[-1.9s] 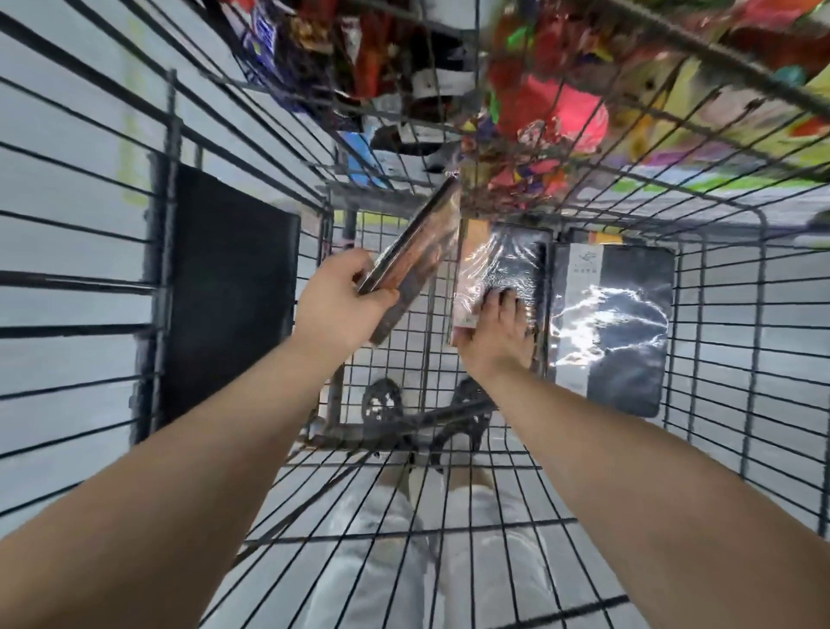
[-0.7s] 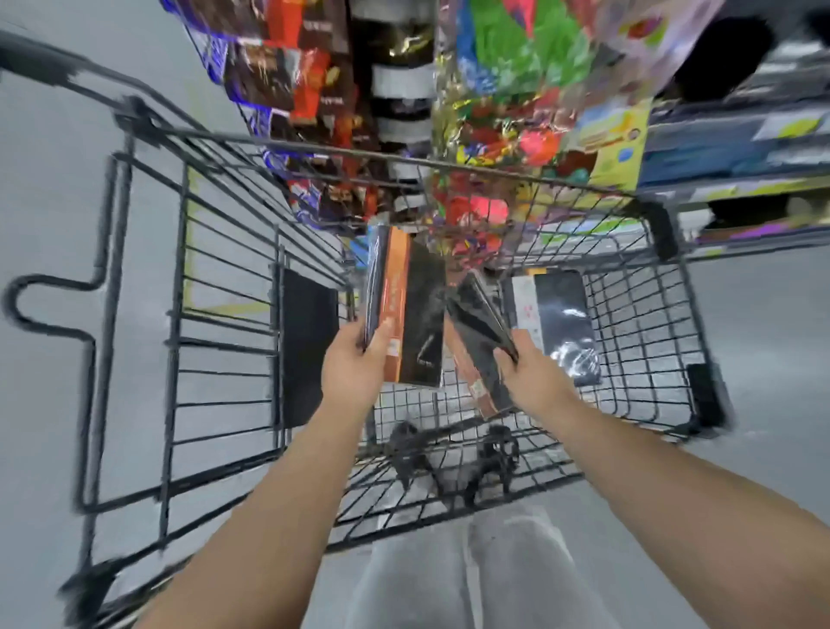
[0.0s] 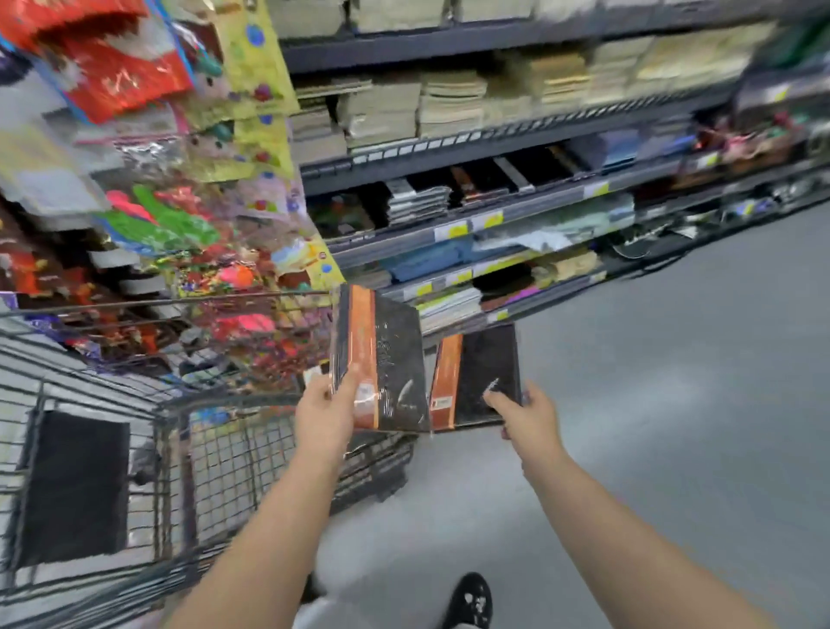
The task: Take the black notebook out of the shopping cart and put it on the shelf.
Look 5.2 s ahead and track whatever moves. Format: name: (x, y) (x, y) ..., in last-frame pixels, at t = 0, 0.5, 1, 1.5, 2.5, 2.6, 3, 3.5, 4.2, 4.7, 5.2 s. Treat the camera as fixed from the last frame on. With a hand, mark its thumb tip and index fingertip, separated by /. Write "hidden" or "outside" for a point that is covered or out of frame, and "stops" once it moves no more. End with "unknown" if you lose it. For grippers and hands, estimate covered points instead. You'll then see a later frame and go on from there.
black notebook with orange-brown band: (383, 361) (506, 319) (522, 254) (504, 265) (477, 270) (477, 270) (511, 239) (511, 208) (483, 183) stops
black notebook with orange-brown band: (476, 377) (657, 308) (660, 179) (591, 151) (515, 168) (520, 163) (520, 163) (520, 163) hidden hidden hidden
left hand: (361, 357)/(356, 388) (495, 308)/(478, 335) (515, 244)/(498, 269) (505, 255)/(488, 257) (473, 263)/(464, 270) (471, 263)/(465, 267) (497, 243)/(503, 250) (486, 212)/(491, 227) (466, 255)/(432, 229) (467, 256)/(441, 230) (467, 289)/(419, 270)
right hand: (484, 396)/(493, 392) (615, 339)/(629, 340) (621, 240)/(632, 238) (562, 204)/(561, 203) (495, 195)/(510, 194) (497, 200)/(513, 201) (530, 239)/(546, 239) (528, 222)/(529, 222) (495, 193)/(503, 205) (497, 216)/(499, 224) (484, 267)/(469, 248)

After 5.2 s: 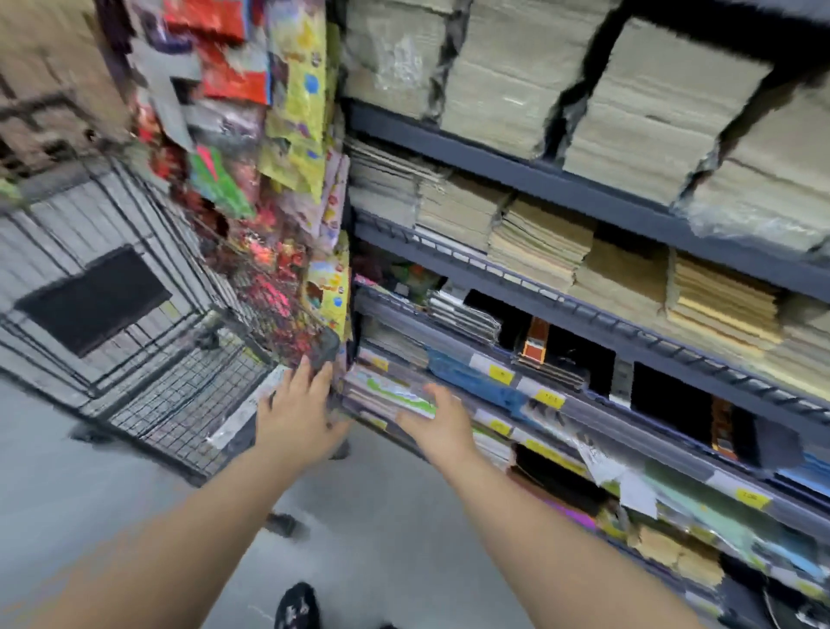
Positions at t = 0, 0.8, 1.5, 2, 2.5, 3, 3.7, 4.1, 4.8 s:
black notebook with white band: (257, 412) (257, 412) (257, 412) (257, 412) (266, 409) (228, 366) (203, 355) (650, 391) (650, 391)
small black notebook with yellow-orange band: hidden hidden hidden hidden hidden (276, 393) (261, 390) (225, 346) (361, 549)
left hand: (347, 412)/(327, 354) (72, 410)/(56, 348) (131, 361)/(145, 338) (215, 389)/(224, 384) (248, 400)/(243, 403) (216, 344)/(215, 345) (190, 327)/(187, 334) (152, 288)/(148, 304) (279, 398)/(291, 426)
right hand: (396, 412)/(423, 386) (177, 436)/(219, 397) (210, 392)/(244, 378) (239, 403)/(265, 393) (253, 415)/(277, 406) (258, 408)/(280, 418) (241, 400)/(258, 416) (209, 367)/(211, 381) (330, 594)/(339, 612)

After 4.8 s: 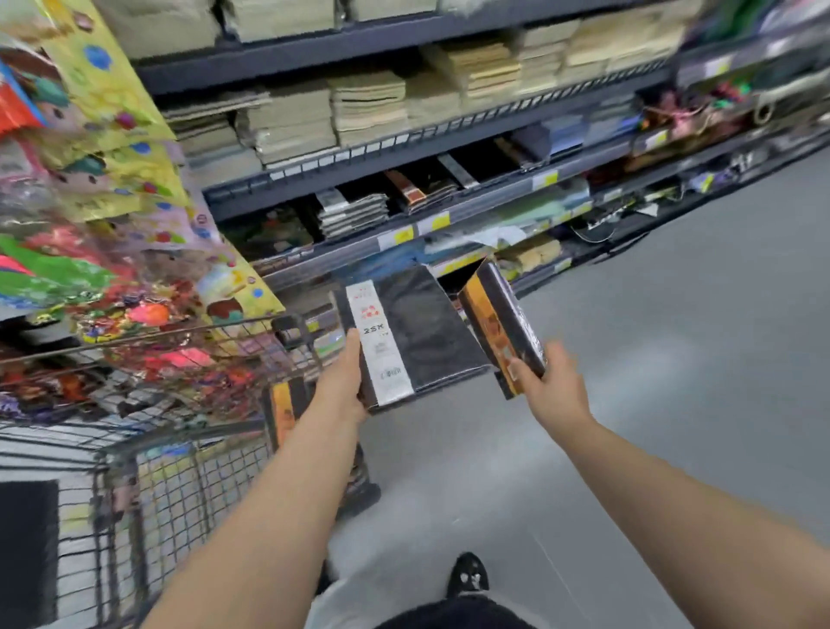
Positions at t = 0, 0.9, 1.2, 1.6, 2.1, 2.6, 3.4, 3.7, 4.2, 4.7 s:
black notebook with white band: (476, 165) (476, 165) (476, 165) (476, 165) (488, 187) (478, 179) (471, 170) stops
small black notebook with yellow-orange band: (501, 327) (598, 204) (587, 185) (568, 167) (553, 157) (545, 161) (535, 144) stops
left hand: (363, 331)/(384, 343) (524, 234)/(519, 231) (525, 214)/(522, 209) (524, 207)/(508, 206) (501, 192)/(504, 184) (504, 183)/(505, 195) (500, 195)/(481, 194) (505, 211)/(481, 191) (514, 231)/(491, 234) (507, 328)/(470, 340)
right hand: (513, 358)/(524, 358) (605, 224)/(613, 226) (591, 201)/(598, 204) (574, 183)/(575, 184) (561, 172)/(566, 176) (551, 173)/(554, 172) (543, 152)/(538, 156) (539, 158)/(543, 163) (532, 190)/(532, 195) (522, 287)/(496, 265)

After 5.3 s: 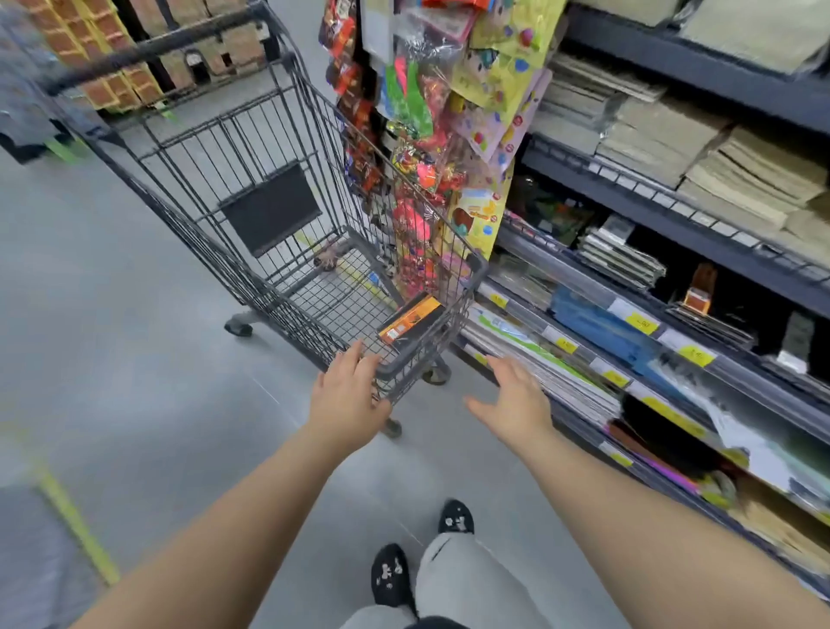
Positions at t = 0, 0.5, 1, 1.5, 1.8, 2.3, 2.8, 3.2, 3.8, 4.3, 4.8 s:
small black notebook with yellow-orange band: (411, 320) (411, 320) (411, 320) (411, 320) (413, 323) (369, 291) (344, 270) (347, 267) (359, 206) (479, 272) (619, 444)
small black notebook with yellow-orange band: hidden hidden hidden hidden hidden (399, 285) (385, 272) (386, 276) (347, 187) (435, 230) outside
left hand: (387, 397)/(375, 350) (356, 297)/(349, 267) (348, 305)/(346, 292) (386, 322)/(381, 316) (399, 327)/(390, 319) (356, 289)/(343, 293) (336, 268)/(322, 264) (337, 264)/(324, 260) (347, 193)/(334, 204) (462, 262)/(442, 260) (602, 438)/(577, 423)
right hand: (466, 396)/(490, 355) (424, 284)/(433, 267) (404, 278)/(415, 270) (407, 319)/(422, 320) (413, 324)/(429, 324) (387, 333)/(412, 351) (384, 324)/(409, 347) (378, 321)/(399, 344) (372, 269)/(377, 281) (499, 357)/(495, 368) (727, 583)/(722, 588)

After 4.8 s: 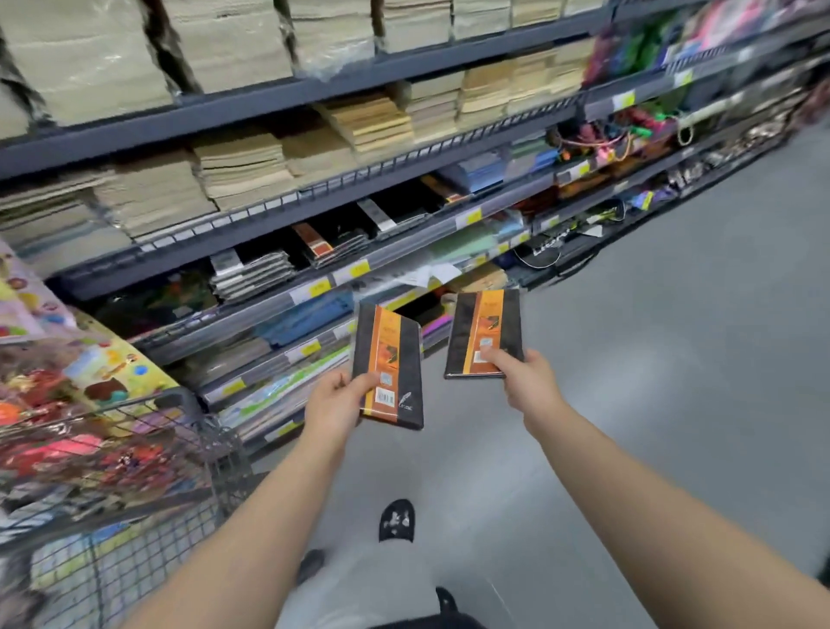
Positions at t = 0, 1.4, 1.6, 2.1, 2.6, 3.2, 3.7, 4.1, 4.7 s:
small black notebook with yellow-orange band: (388, 364) (447, 269) (443, 279) (445, 281) (457, 253) (463, 204) (446, 187) stops
small black notebook with yellow-orange band: (485, 333) (497, 151) (489, 158) (474, 161) (476, 158) (476, 158) hidden hidden hidden
left hand: (378, 375)/(359, 389) (439, 267)/(430, 269) (422, 278)/(424, 277) (436, 276)/(429, 280) (447, 254)/(447, 264) (429, 247)/(417, 243) (434, 267)/(404, 240) (447, 247)/(434, 226) (465, 227)/(448, 201)
right hand: (483, 349)/(486, 352) (478, 210)/(485, 210) (468, 200)/(472, 206) (465, 192)/(467, 196) (480, 242)/(487, 248) (475, 230)/(474, 228) (460, 192)/(462, 197) (476, 201)/(480, 194) (460, 220)/(463, 197)

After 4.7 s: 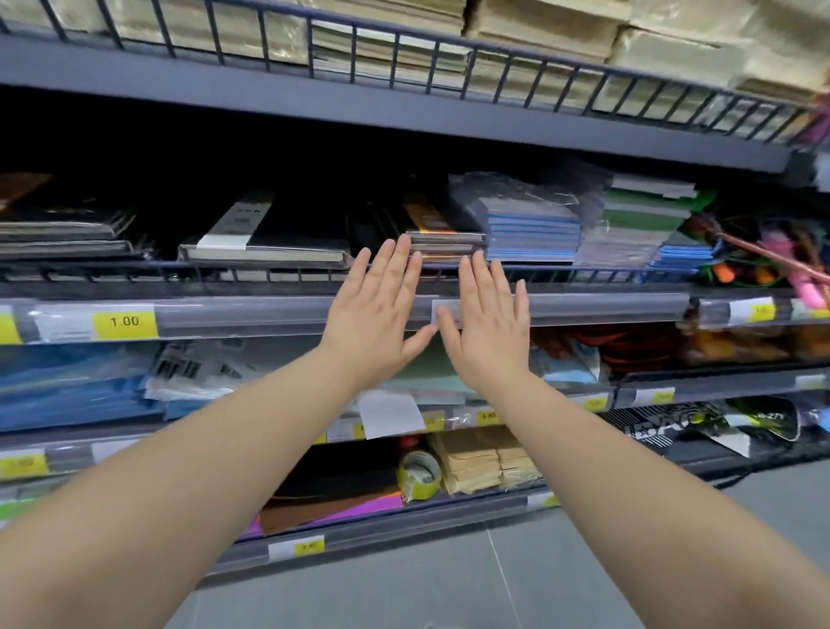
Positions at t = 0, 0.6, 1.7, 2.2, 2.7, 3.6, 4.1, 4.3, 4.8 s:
black notebook with white band: (275, 230) (275, 230) (275, 230) (275, 230) (296, 221) stops
left hand: (439, 320)/(416, 244) (434, 277)/(405, 210) (413, 297)/(397, 216) (256, 325)/(225, 246) (270, 297)/(239, 235) (31, 326)/outside (34, 312)/(1, 237) (3, 285)/outside (60, 279)/(13, 258)
right hand: (442, 306)/(467, 259) (448, 266)/(476, 230) (434, 294)/(437, 231) (311, 299)/(318, 246) (315, 288)/(336, 237) (114, 320)/(99, 236) (108, 288)/(124, 231) (123, 253)/(157, 225) (162, 251)/(172, 230)

